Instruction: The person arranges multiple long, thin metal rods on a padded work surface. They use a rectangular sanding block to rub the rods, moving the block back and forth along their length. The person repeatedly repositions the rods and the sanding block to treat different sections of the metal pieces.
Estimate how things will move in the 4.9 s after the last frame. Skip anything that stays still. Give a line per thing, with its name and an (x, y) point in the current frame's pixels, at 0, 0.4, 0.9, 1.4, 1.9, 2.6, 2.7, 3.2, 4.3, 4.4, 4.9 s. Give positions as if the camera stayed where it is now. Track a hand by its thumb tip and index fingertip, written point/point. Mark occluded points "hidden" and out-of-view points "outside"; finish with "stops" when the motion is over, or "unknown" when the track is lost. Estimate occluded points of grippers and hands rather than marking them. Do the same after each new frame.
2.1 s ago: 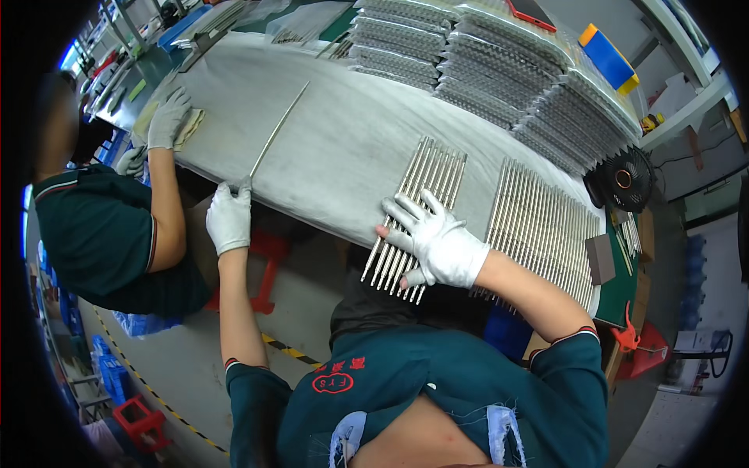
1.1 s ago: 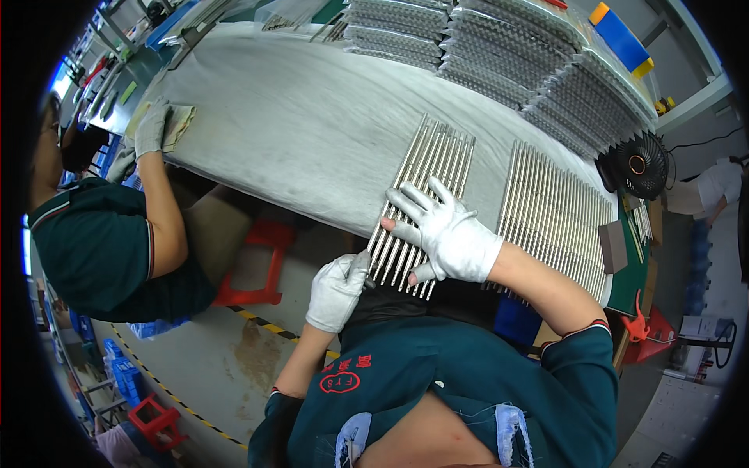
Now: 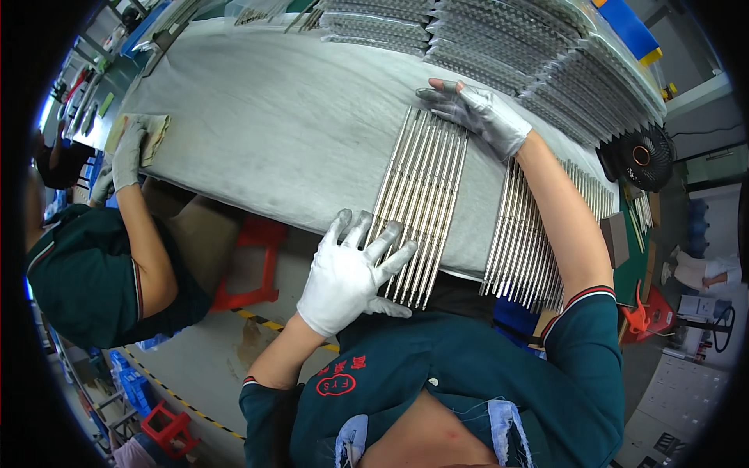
bunch of thin metal rods: (418, 201) (419, 197) (414, 207) (412, 209) (413, 209) (424, 213) (425, 215) (432, 202) (430, 206) stops
brown rectangular sanding block: (616, 239) (616, 239) (616, 239) (616, 239) (616, 239) (616, 239) (616, 239) (616, 239) (616, 233) (624, 226) (468, 166)
left hand: (406, 314)/(414, 240) (386, 314)/(403, 241) (389, 317)/(385, 238) (320, 258)/(344, 249) (339, 260)/(361, 255) (355, 258)/(375, 258) (352, 257)/(374, 257) (350, 257)/(367, 257) (404, 310)/(413, 257) (399, 299)/(417, 254) (396, 295)/(421, 258)
right hand: (453, 81)/(428, 84) (446, 74)/(418, 77) (402, 152)/(389, 107) (367, 206)/(343, 161) (372, 211)/(351, 170) (397, 220)/(374, 177) (409, 188)/(389, 142) (402, 305)/(361, 260) (608, 251)/(629, 224) (611, 244)/(632, 217) (479, 200)/(482, 150)

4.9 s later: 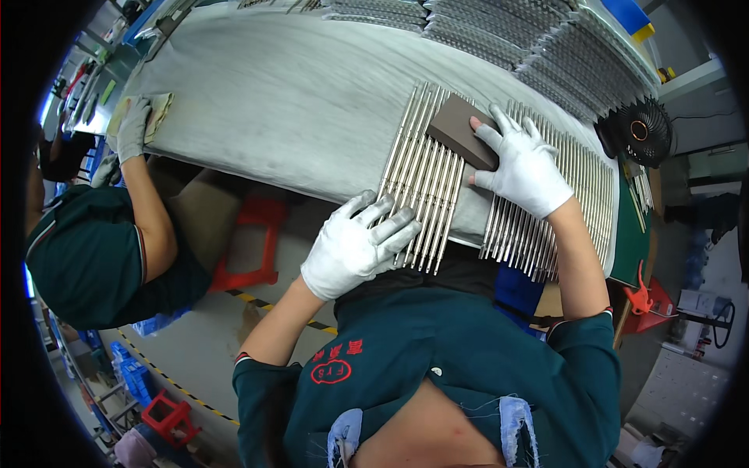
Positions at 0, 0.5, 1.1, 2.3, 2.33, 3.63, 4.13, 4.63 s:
bunch of thin metal rods: (426, 172) (428, 170) (425, 172) (424, 173) (422, 173) (429, 172) (426, 171) (398, 166)
brown rectangular sanding block: (465, 131) (440, 133) (458, 151) (450, 189) (469, 191) (565, 170) stops
left hand: (394, 262)/(419, 222) (416, 283)/(423, 239) (427, 286)/(430, 241) (430, 283)/(432, 240) (429, 283)/(431, 240) (408, 285)/(425, 227) (408, 281)/(427, 220) (370, 258)/(356, 189)
right hand: (477, 167)/(479, 118) (467, 175)/(444, 138) (479, 189)/(450, 156) (488, 232)/(458, 200) (503, 233)/(472, 202) (576, 212)/(577, 164) (456, 186)/(444, 136) (376, 165)/(357, 128)

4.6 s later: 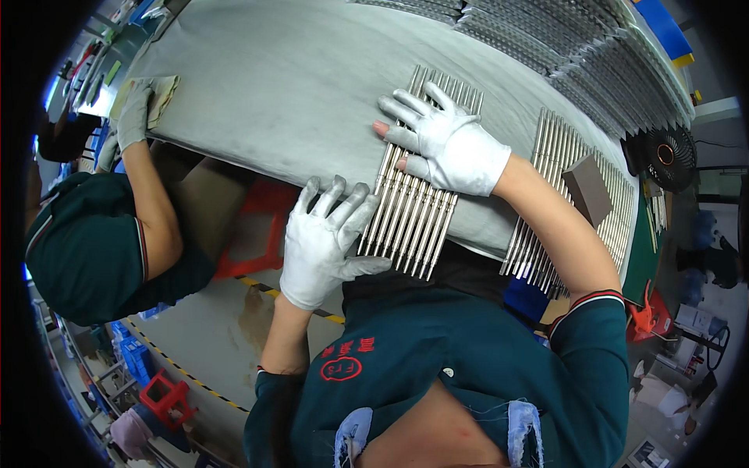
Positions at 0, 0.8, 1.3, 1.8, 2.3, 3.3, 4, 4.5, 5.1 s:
left hand: (387, 264)/(377, 193) (397, 276)/(399, 209) (385, 268)/(378, 199) (399, 279)/(390, 204) (377, 252)/(344, 174) (339, 210)/(349, 174) stops
right hand: (399, 166)/(380, 124) (428, 173)/(405, 132) (367, 154)/(350, 115) unknown

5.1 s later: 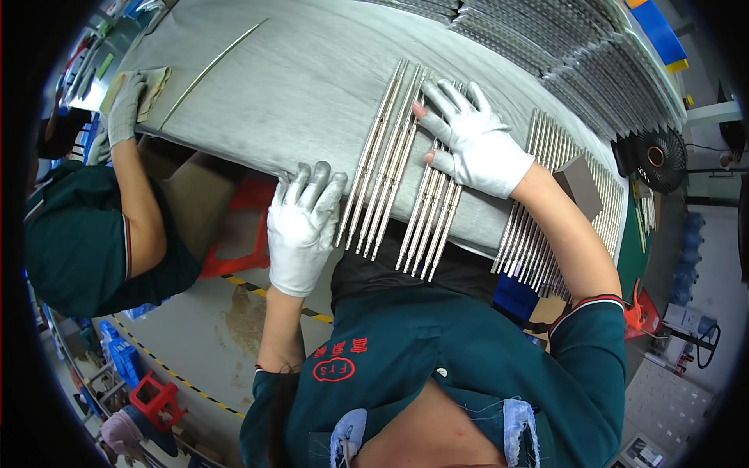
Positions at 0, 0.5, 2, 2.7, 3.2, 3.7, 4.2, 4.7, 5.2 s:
bunch of thin metal rods: (413, 167) (410, 169) (442, 173) stops
brown rectangular sanding block: (578, 190) (578, 190) (574, 189) (526, 186) (525, 185) (529, 185) (575, 175) stops
left hand: (329, 206)/(341, 174) (332, 206)/(344, 174) (397, 247)/(423, 222) (401, 249)/(427, 224) (403, 259)/(427, 223) (407, 267)/(425, 223) (405, 268)/(428, 223) (406, 283)/(429, 218) (423, 294)/(442, 210)
right hand: (421, 158)/(413, 103) (433, 158)/(423, 105) (570, 218)/(591, 174) (522, 235)/(542, 175) (521, 233)/(540, 176) (528, 225)/(545, 175) (570, 209)/(592, 168) (538, 227)/(569, 164) (469, 269)/(480, 191)

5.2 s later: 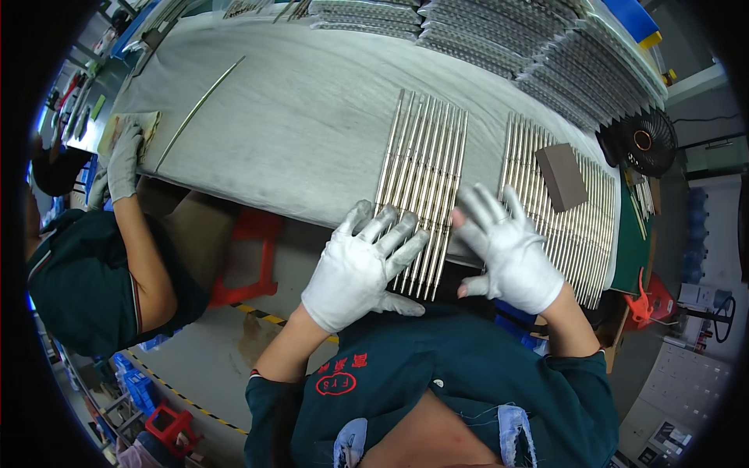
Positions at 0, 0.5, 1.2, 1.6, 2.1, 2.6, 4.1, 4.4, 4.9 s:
bunch of thin metal rods: (420, 187) (422, 183) (404, 179) stops
brown rectangular sanding block: (562, 177) (554, 163) (440, 154) (435, 147) (406, 130) (361, 117) (572, 172) (579, 189) (483, 204)
left hand: (416, 310)/(424, 227) (461, 288)/(476, 235) (426, 269)/(438, 223) (428, 272)/(436, 224) (434, 274)/(443, 224) (434, 275)/(445, 223) (429, 269)/(441, 207) (347, 184)/(349, 152) (341, 199)/(349, 167)
right hand: (460, 282)/(462, 204) (551, 191)/(563, 152) (461, 193)/(437, 157) (457, 180)/(428, 150) (438, 168)/(407, 140) (400, 147)/(368, 123) (577, 206)/(578, 164) (578, 218)/(584, 179) (498, 244)/(487, 203)

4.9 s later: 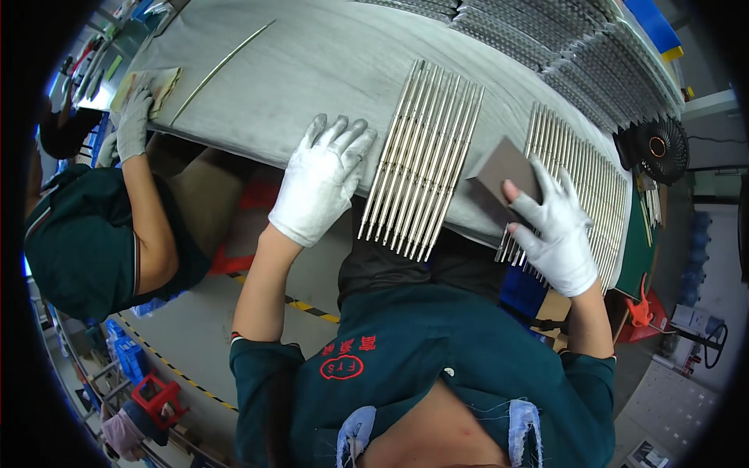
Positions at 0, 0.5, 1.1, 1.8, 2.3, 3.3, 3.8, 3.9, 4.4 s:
brown rectangular sanding block: (506, 181) (443, 161) (471, 181) (448, 147) (464, 176) (403, 137) (437, 160) (399, 143) (358, 130)
left hand: (362, 165)/(373, 135) (374, 164)/(382, 136) (378, 167)/(385, 137) (383, 165)/(392, 127) (360, 172)/(366, 140) (362, 172)/(369, 141) (360, 220)/(382, 185) (362, 218)/(382, 185) (365, 218)/(385, 183)
right hand: (514, 226)/(507, 184) (464, 209)/(438, 174) (480, 220)/(453, 192) (462, 188)/(441, 153) (477, 218)/(452, 188) (436, 179)/(407, 147) (455, 200)/(426, 168) (423, 182)/(393, 155) (392, 157)/(362, 131)

